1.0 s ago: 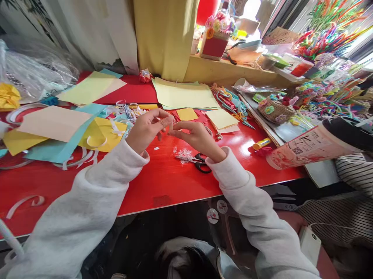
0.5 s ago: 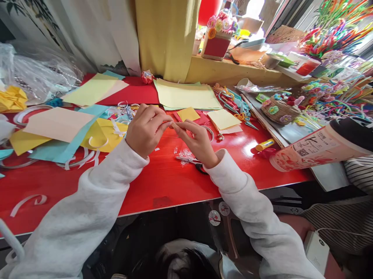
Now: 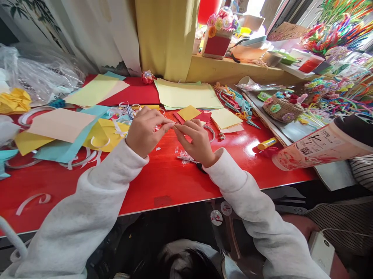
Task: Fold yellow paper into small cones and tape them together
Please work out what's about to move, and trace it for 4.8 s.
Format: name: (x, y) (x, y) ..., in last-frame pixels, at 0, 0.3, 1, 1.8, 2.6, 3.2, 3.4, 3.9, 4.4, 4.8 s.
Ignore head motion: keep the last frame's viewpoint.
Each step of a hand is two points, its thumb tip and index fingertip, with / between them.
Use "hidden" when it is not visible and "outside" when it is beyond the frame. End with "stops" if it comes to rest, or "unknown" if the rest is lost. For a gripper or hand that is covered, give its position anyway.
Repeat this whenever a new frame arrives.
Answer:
pale yellow paper piece with tape strip: (176, 124) (175, 124) (177, 125) (179, 126) (178, 126) (191, 113) (194, 109) (199, 107) (188, 96) (185, 95)
left hand: (173, 123)/(172, 124) (171, 122)/(172, 124) (173, 125)/(177, 126) (174, 124)/(175, 125) (172, 127)/(175, 125) (172, 129)/(175, 127) (172, 124)/(173, 116) (178, 134)/(177, 124) (177, 135)/(179, 132) (176, 134)/(181, 129)
right hand: (177, 130)/(171, 130) (178, 130)/(170, 128) (179, 130)/(173, 130) (182, 131)/(175, 133) (178, 131)/(174, 127) (192, 119)/(195, 104) (191, 119)/(190, 108) (188, 119)/(186, 113) (182, 124)/(173, 124) (182, 126)/(177, 133)

